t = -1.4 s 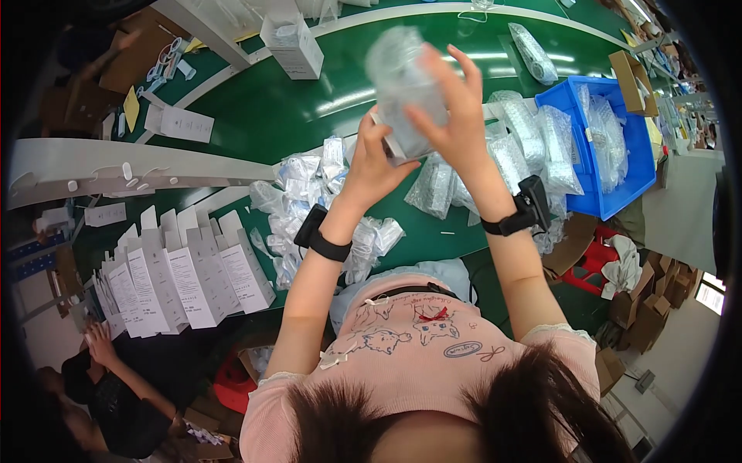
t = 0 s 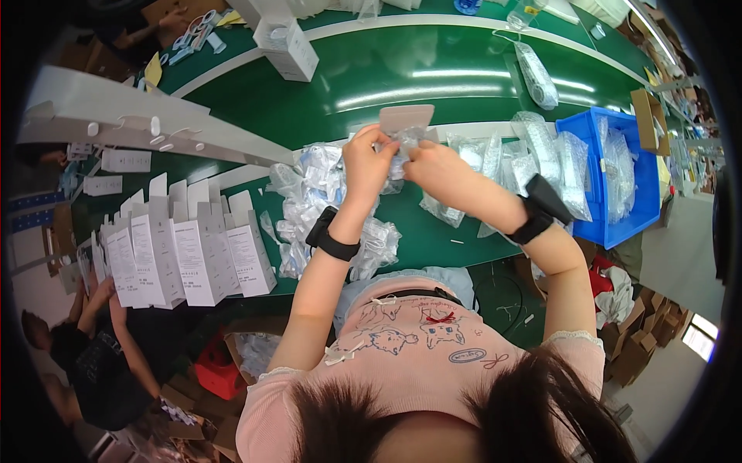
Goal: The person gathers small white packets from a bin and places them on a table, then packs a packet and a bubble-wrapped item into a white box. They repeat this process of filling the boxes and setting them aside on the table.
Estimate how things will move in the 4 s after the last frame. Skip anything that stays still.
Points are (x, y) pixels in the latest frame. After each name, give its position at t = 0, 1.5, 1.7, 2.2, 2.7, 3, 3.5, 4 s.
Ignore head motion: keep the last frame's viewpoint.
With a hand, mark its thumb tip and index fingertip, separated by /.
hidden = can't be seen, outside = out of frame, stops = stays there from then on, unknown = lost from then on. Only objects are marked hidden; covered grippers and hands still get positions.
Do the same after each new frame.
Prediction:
white box: (406, 139) (398, 17) stops
white box: (248, 252) (456, 116) (444, 93) (431, 113) (423, 130) (384, 101) (387, 102) (433, 140)
bubble-wrapped item: (536, 75) (536, 75) (536, 75) (508, 83) (420, 136) (389, 104) (391, 104) (435, 153)
small white packet: hidden hidden hidden hidden hidden hidden (423, 192) (474, 157)
left hand: (400, 145)/(390, 145) (448, 176)/(411, 109) (441, 163)/(418, 102) (430, 163)/(408, 131) (432, 164)/(399, 143) (405, 140)/(359, 116) (404, 141)/(359, 115) (430, 171)/(418, 147)
right hand: (421, 178)/(417, 170) (482, 107)/(441, 99) (484, 59)/(492, 36) (525, 64)/(529, 55) (437, 160)/(442, 146) (377, 198)/(374, 186) (432, 188)/(419, 178) (484, 155)/(486, 149)

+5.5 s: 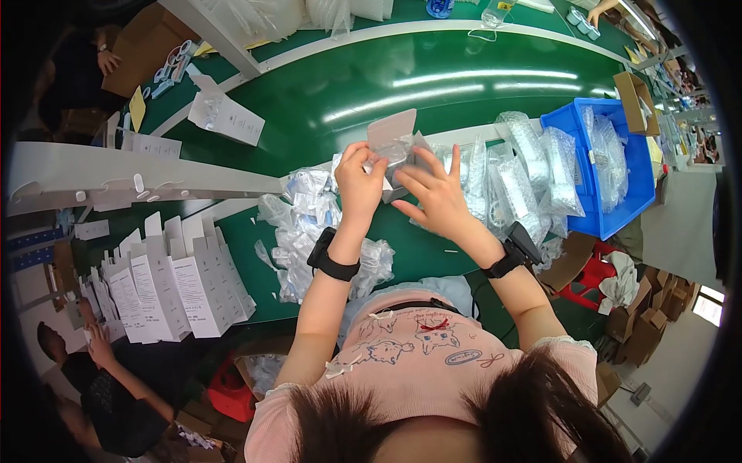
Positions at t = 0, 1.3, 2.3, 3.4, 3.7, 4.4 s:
white box: (397, 156) (221, 111) stops
white box: (231, 284) (339, 226) (374, 155) (326, 131) (392, 148) (387, 163)
bubble-wrapped item: (441, 194) (441, 194) (434, 190) (334, 141) (391, 159) hidden
small white packet: hidden hidden hidden (374, 185) (462, 153) (386, 179)
left hand: (383, 160)/(375, 159) (354, 286)/(323, 242) (390, 189)/(351, 159) (365, 162)/(306, 154) (407, 183)/(366, 165) (375, 169)/(369, 170)
right hand: (405, 201)/(406, 176) (358, 245)/(365, 195) (445, 203)/(419, 186) (387, 187)/(388, 178) (467, 170)/(469, 158) (408, 208)/(407, 197)

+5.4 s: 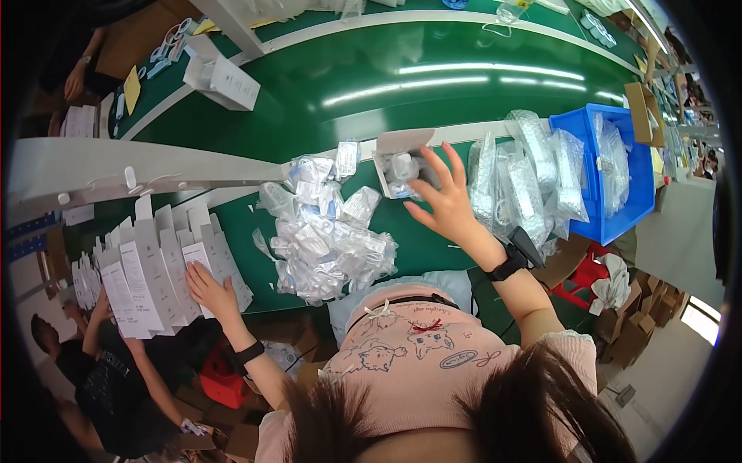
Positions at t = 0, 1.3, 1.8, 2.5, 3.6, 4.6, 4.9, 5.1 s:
white box: (403, 166) (290, 65) stops
white box: (216, 269) (472, 184) (453, 173) (398, 158) (411, 193) (395, 46) (380, 35) (380, 35)
white box: hidden hidden hidden hidden (154, 294) (154, 281) (286, 234) (417, 139)
bubble-wrapped item: (522, 197) (522, 197) (522, 200) (399, 169) hidden hidden hidden hidden
left hand: (220, 278)/(196, 264) (454, 220)/(432, 156) (437, 202)/(422, 161) (403, 189)/(356, 173) (391, 187)/(384, 190) (184, 312)/(151, 292) (290, 304)/(238, 251) (390, 225)/(339, 169)
right hand: (416, 202)/(412, 179) (495, 199)/(507, 156) (533, 196)/(554, 158) (435, 200)/(441, 184) (452, 206)/(442, 196) (377, 72)/(410, 34) (381, 54)/(417, 25) (425, 160)/(427, 120)

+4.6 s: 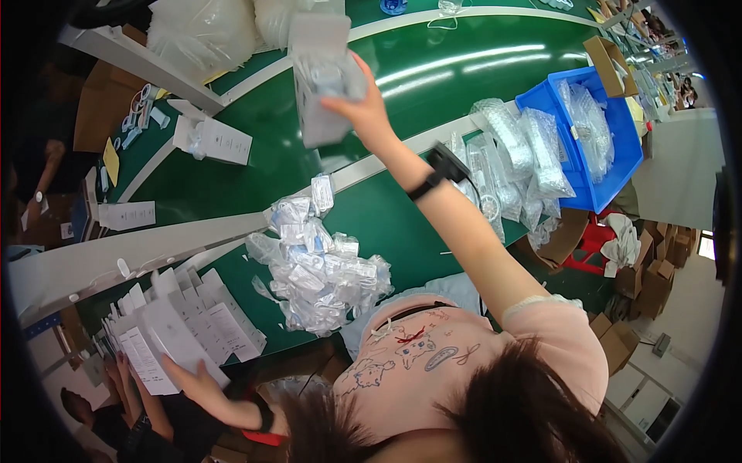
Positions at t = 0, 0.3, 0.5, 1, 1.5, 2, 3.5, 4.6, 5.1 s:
white box: (323, 81) (223, 120) stops
white box: (168, 344) (268, 286) (361, 170) (386, 186) (381, 180) (378, 174) (339, 197) (337, 72) (337, 72)
bubble-wrapped item: (465, 190) (465, 190) (465, 190) (465, 190) (437, 189) (454, 185) hidden hidden hidden
bubble-wrapped item: (485, 185) (485, 185) (485, 185) (485, 185) (485, 185) (485, 185) (485, 185) (485, 185) (461, 174)
left hand: (202, 367)/(168, 354) (289, 346)/(232, 307) (368, 252)/(304, 213) (408, 225)/(354, 164) (390, 217)/(371, 177) (401, 206)/(361, 193) (322, 219)/(312, 216) (401, 228)/(357, 181) (405, 205)/(385, 165)
right hand: (322, 106)/(346, 57) (324, 84)/(352, 45) (384, 184)/(382, 139) (438, 180)/(455, 154) (420, 199)/(412, 161) (440, 147)/(462, 124) (370, 240)/(348, 216) (418, 183)/(416, 142) (448, 168)/(453, 134)

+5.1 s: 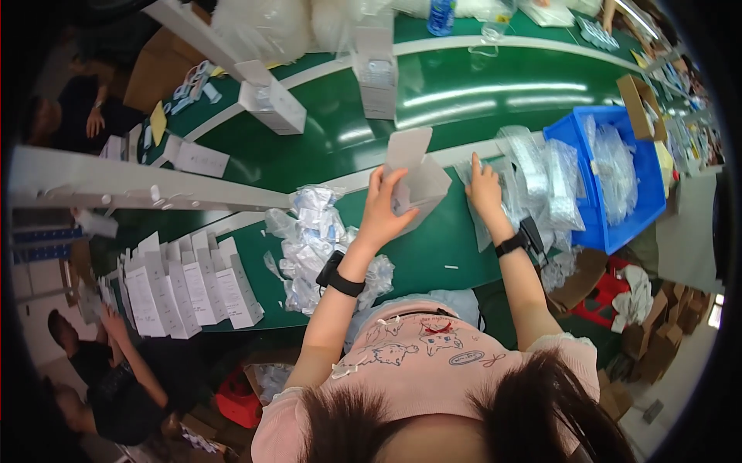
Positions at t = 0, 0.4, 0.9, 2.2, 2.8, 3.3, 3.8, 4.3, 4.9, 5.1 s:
white box: (415, 179) (408, 179) (383, 188) (385, 203) (408, 199) (404, 202) (404, 213) (383, 196) stops
bubble-wrapped item: (479, 197) (469, 182) (419, 161) (383, 216) hidden hidden hidden hidden hidden hidden
small white packet: hidden hidden hidden hidden hidden hidden hidden (438, 240) (387, 191) (388, 204)
left hand: (415, 210)/(402, 168) (409, 212)/(390, 179) (397, 212)/(366, 185) (396, 233)/(373, 215) (406, 225)/(383, 210) (400, 219)/(385, 207) (399, 229)/(392, 220) (376, 204)/(367, 203) stops
right hand: (468, 189)/(477, 157) (480, 155)/(479, 123) (426, 146)/(463, 130) (410, 221)/(399, 206) (427, 223)/(417, 211) (428, 260)/(422, 260) (356, 292)/(346, 284) (455, 218)/(442, 214) (401, 202)/(394, 180) (402, 214)/(396, 197)

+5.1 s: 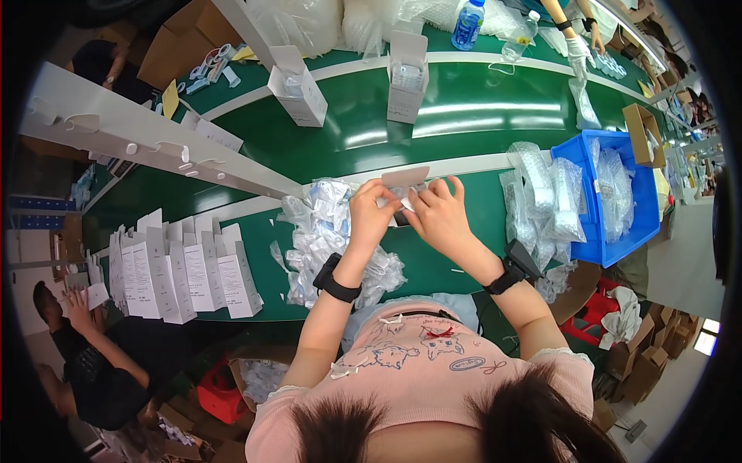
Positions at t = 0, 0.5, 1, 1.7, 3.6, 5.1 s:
white box: (406, 194) (401, 194) (411, 199) (348, 103) (356, 112) (356, 112)
left hand: (397, 202)/(391, 199) (397, 202)/(388, 200) (387, 207)/(378, 203) (266, 229)/(258, 226) (383, 271)/(379, 246) (416, 277)/(409, 258)
right hand: (419, 211)/(415, 195) (418, 215)/(418, 201) (416, 232)/(423, 190) (352, 138)/(362, 106) (386, 254)/(376, 223) (441, 259)/(434, 244)

